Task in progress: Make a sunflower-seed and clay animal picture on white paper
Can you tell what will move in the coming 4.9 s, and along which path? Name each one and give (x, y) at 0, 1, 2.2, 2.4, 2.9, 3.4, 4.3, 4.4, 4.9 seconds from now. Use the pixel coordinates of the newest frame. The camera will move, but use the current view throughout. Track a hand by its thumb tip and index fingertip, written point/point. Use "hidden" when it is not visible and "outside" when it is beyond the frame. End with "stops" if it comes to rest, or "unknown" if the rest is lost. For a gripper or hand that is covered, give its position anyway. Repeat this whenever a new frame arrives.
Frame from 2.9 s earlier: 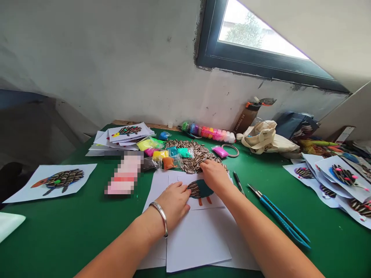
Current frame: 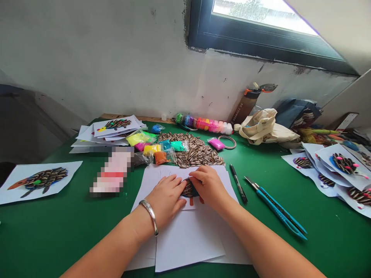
striped sunflower seed: hidden (206, 164) (201, 170) (196, 173) (198, 177) (188, 184) (188, 182) (188, 183) (195, 183)
left hand: (183, 198)/(189, 185) (182, 200)/(190, 184) (182, 201)/(190, 186) (182, 202)/(190, 187) (182, 201)/(191, 186) (187, 189)/(193, 190) (191, 187)/(190, 196) (191, 187)/(189, 197) (182, 184)/(186, 184)
right hand: (194, 177)/(189, 180) (211, 166)/(204, 165) (204, 168)/(202, 169) (200, 171)/(199, 171) (204, 176)/(201, 176) (192, 190)/(190, 190) (192, 192)/(186, 194) (192, 192)/(186, 195) (201, 182)/(200, 188)

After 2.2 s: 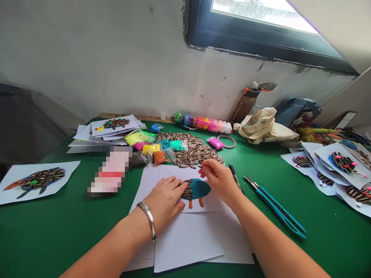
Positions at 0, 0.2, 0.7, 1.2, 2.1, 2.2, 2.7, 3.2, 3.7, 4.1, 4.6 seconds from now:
striped sunflower seed: (201, 170) (195, 172) (197, 177) (187, 184) (187, 182) (187, 182) (194, 182) (194, 182) stops
left hand: (181, 201)/(189, 186) (181, 202)/(189, 186) (181, 201)/(190, 185) (186, 188)/(192, 190) (190, 187)/(189, 196) (190, 187)/(188, 196) (181, 184)/(185, 183) (183, 195)/(187, 187) (183, 196)/(187, 191) stops
right hand: (203, 168)/(201, 168) (199, 171)/(198, 171) (203, 176)/(200, 176) (191, 190)/(189, 190) (191, 191)/(185, 194) (191, 192)/(185, 195) (201, 182)/(199, 188) (199, 183)/(199, 190) (196, 188)/(199, 193) (200, 182)/(200, 188) (199, 185)/(201, 194)

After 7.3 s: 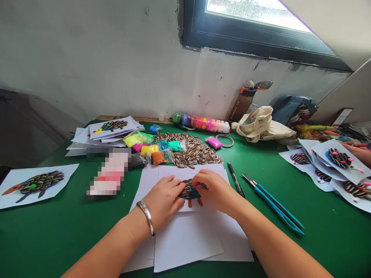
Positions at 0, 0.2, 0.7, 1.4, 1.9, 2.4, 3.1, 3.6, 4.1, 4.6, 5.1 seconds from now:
striped sunflower seed: hidden hidden hidden hidden hidden hidden (193, 163) (195, 191) (193, 189) stops
right hand: (201, 187)/(195, 192) (201, 187)/(195, 193) (199, 185)/(194, 188) (199, 184)/(197, 194) (199, 184)/(197, 192) (198, 168)/(194, 168) (198, 165)/(195, 169) (202, 191)/(195, 196) (201, 189)/(194, 194) (201, 190)/(194, 195) (196, 189)/(193, 197)

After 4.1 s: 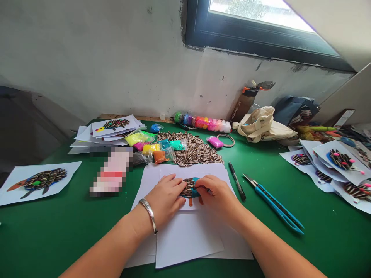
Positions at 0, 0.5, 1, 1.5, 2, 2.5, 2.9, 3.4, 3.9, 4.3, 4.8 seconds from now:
striped sunflower seed: hidden hidden hidden hidden hidden hidden hidden hidden (205, 170) (197, 192) (194, 192)
right hand: (201, 188)/(195, 193) (201, 189)/(195, 193) (197, 187)/(194, 196) (201, 187)/(199, 196) (198, 187)/(198, 197) (204, 181)/(200, 185) (210, 173)/(206, 175) (212, 161)/(209, 162) (209, 172)/(206, 175) (205, 193)/(196, 195) (202, 194)/(196, 198)

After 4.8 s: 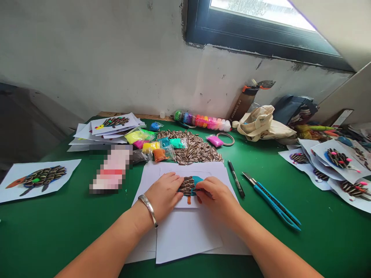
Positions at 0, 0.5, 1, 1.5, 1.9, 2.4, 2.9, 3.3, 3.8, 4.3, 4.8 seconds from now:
right hand: (202, 192)/(196, 195) (201, 190)/(196, 198) (196, 191)/(190, 199) (200, 190)/(198, 198) (198, 190)/(194, 196) (201, 189)/(196, 196) (200, 188)/(197, 196) (210, 162)/(204, 165) (190, 162)/(189, 167) (199, 159)/(194, 160) (196, 158)/(192, 158)

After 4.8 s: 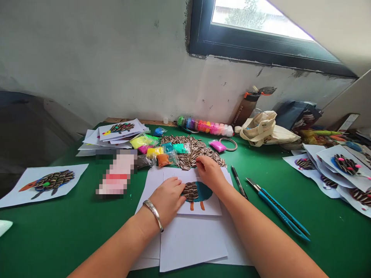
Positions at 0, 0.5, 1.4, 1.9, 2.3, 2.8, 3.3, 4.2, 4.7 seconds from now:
striped sunflower seed: hidden (196, 159) (197, 198) (195, 199) (194, 200) (197, 200) (196, 200) hidden hidden
right hand: (199, 163)/(195, 163) (200, 162)/(194, 161) (203, 200)/(196, 202) (201, 201)/(196, 206) (201, 201)/(196, 206) (205, 200)/(202, 207) (205, 196)/(203, 204) (213, 202)/(201, 208) (213, 202)/(202, 206)

